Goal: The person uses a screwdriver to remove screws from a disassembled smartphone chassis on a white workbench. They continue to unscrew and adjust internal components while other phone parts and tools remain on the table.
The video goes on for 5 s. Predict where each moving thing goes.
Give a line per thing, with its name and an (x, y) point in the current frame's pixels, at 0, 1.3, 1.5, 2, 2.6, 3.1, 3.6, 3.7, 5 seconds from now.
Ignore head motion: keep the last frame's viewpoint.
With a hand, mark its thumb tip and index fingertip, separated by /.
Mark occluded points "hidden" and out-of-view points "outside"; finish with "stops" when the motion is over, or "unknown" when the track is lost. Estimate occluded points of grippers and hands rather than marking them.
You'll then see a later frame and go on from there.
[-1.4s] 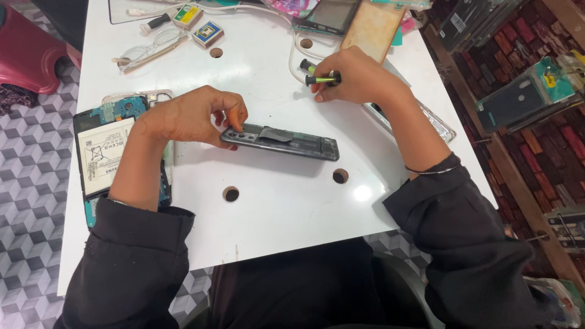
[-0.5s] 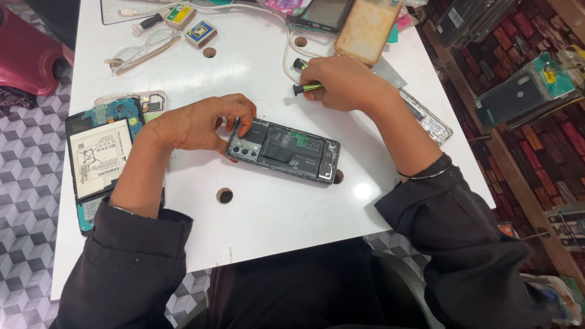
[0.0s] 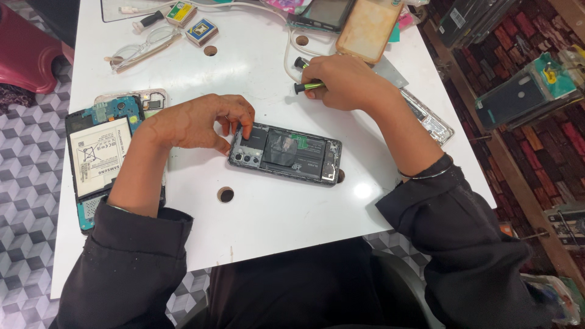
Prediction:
black smartphone chassis with exposed back: (285, 154) (271, 139) (268, 139) stops
black and green precision screwdriver: (314, 86) (317, 80) (316, 92) (320, 119) (316, 111) (318, 106) (313, 114) stops
left hand: (227, 160)/(243, 141) (255, 176)/(244, 130) (253, 175)/(243, 127) (250, 176)/(239, 130) stops
right hand: (312, 96)/(310, 87) (306, 95)/(308, 94) (307, 110)/(305, 106) (312, 137)/(308, 125) (304, 127)/(307, 119) (310, 121)/(310, 114) (305, 128)/(302, 122) (305, 129)/(303, 123) (303, 127)/(300, 117)

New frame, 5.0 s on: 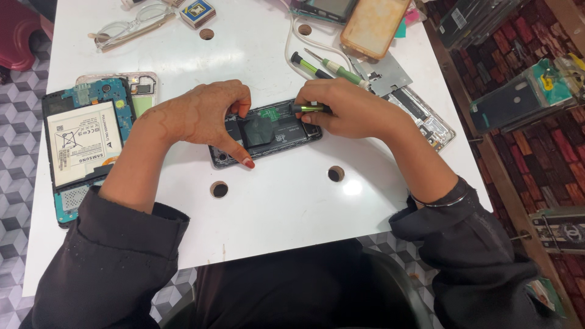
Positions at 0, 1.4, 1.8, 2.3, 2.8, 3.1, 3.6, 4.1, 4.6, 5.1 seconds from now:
black and green precision screwdriver: (314, 108) (333, 57) (323, 74) (321, 75) (322, 73) (322, 73) (322, 74) (318, 80) (320, 86) (322, 85)
left hand: (248, 170)/(236, 121) (249, 170)/(238, 120) (248, 170)/(238, 120) (249, 170)/(238, 121) (249, 171)/(238, 122) (250, 170)/(238, 120) (250, 170)/(238, 120) (250, 170)/(238, 120) (242, 99)/(228, 94) (250, 121)/(238, 110)
right hand: (306, 120)/(303, 109) (341, 49)/(374, 4) (324, 62)/(344, 41) (322, 65)/(341, 42) (323, 63)/(342, 40) (324, 62)/(342, 40) (323, 63)/(341, 41) (319, 73)/(334, 48) (311, 86)/(339, 61) (311, 90)/(344, 58)

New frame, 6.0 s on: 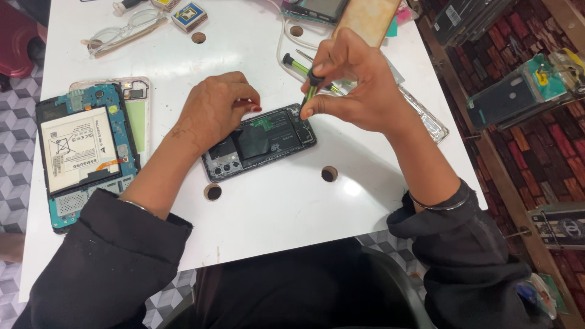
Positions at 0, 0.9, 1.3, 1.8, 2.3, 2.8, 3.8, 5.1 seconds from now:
black smartphone chassis with exposed back: (260, 142) (260, 143) (261, 143) (259, 143) (258, 142) (262, 133) (261, 125) (290, 147)
black and green precision screwdriver: (309, 95) (301, 92) (302, 93) (301, 95) (304, 88) (314, 71) (307, 79) (328, 53)
left hand: (251, 104)/(255, 104) (267, 124)/(272, 124) (278, 130)/(278, 133) (279, 129)/(277, 133) (276, 126)/(276, 130) (233, 97)/(235, 83) (250, 103)/(259, 95) (285, 102)/(282, 101)
right hand: (297, 108)/(327, 69) (295, 108)/(311, 71) (290, 111)/(312, 71) (290, 126)/(316, 72) (297, 96)/(325, 63) (302, 74)/(339, 39) (308, 83)/(321, 54) (327, 52)/(325, 28)

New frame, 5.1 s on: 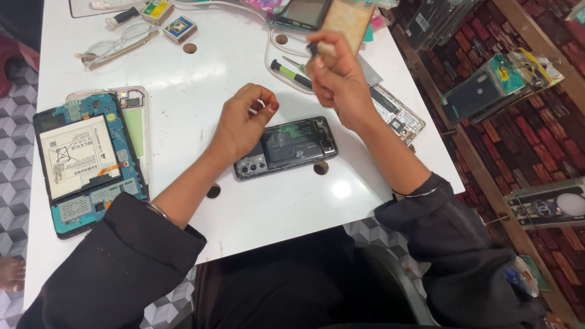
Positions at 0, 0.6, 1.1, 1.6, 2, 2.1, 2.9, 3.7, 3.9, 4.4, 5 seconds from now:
black smartphone chassis with exposed back: (284, 147) (284, 147) (284, 147) (291, 148) (300, 152) stops
black and green precision screwdriver: (315, 60) (311, 98) (306, 90) (288, 113) (288, 121) (289, 121) (289, 124) (289, 117) (290, 119) (291, 122) (291, 124)
left hand: (277, 106)/(274, 105) (279, 99)/(283, 101) (253, 115)/(250, 103) (244, 139)/(239, 132) (258, 144)/(249, 138) stops
right hand: (314, 59)/(312, 38) (281, 106)/(285, 97) (283, 96)/(287, 90) (275, 126)/(274, 115) (277, 133)/(275, 124) (279, 135)/(276, 126) (278, 136)/(275, 129) (276, 132)/(275, 104) (277, 133)/(275, 105) (288, 131)/(277, 113) (286, 134)/(277, 119)

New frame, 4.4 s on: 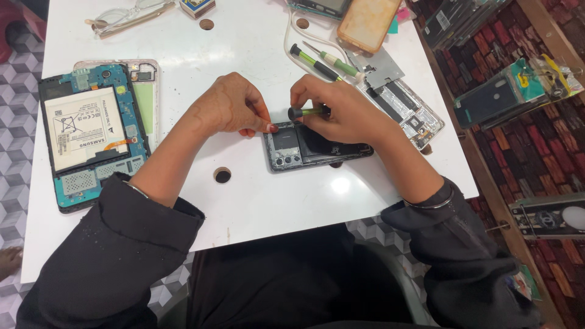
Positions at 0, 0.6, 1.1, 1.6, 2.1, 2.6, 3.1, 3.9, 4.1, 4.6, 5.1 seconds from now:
black and green precision screwdriver: (310, 111) (311, 113) (311, 114) (312, 112) (322, 74) (313, 83) (312, 87) stops
left hand: (272, 132)/(263, 124) (271, 133)/(261, 125) (270, 132)/(262, 124) (270, 132)/(262, 124) (274, 134)/(262, 125) (274, 133)/(262, 125) (273, 133)/(262, 125) (274, 133)/(262, 126) (272, 132)/(262, 125) (273, 133)/(262, 127) (272, 133)/(274, 114)
right hand: (306, 120)/(296, 101) (304, 124)/(296, 107) (304, 123)/(298, 110) (304, 120)/(298, 108) (310, 76)/(307, 67) (317, 78)/(334, 53) (315, 83)/(332, 61) (304, 98)/(319, 66) (300, 113)/(324, 72) (305, 100)/(326, 65) (306, 95)/(327, 66)

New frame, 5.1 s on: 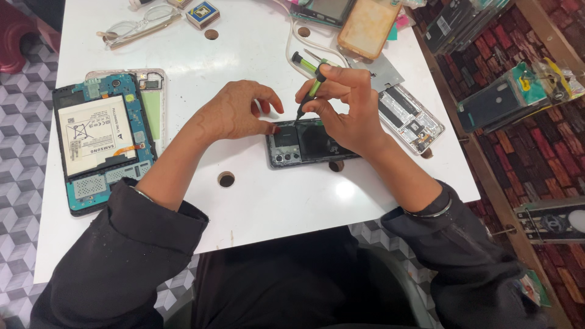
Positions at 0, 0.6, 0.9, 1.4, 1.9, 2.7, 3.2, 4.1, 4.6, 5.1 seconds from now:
black and green precision screwdriver: (311, 93) (307, 92) (310, 90) (307, 91) (308, 90) (312, 94) (309, 97) (301, 95) (302, 94) (336, 72)
left hand: (275, 136)/(277, 116) (276, 175)/(276, 122) (276, 172)/(277, 120) (277, 174)/(274, 122) (276, 174)/(272, 123) (271, 160)/(273, 126) (271, 160)/(269, 127) (286, 129)/(270, 126) stops
right hand: (307, 98)/(326, 69) (305, 104)/(317, 64) (306, 104)/(323, 66) (309, 100)/(322, 69) (313, 93)/(325, 70) (312, 102)/(328, 72) (304, 112)/(325, 76) (305, 101)/(309, 69) (295, 107)/(307, 66) (326, 74)/(363, 38)

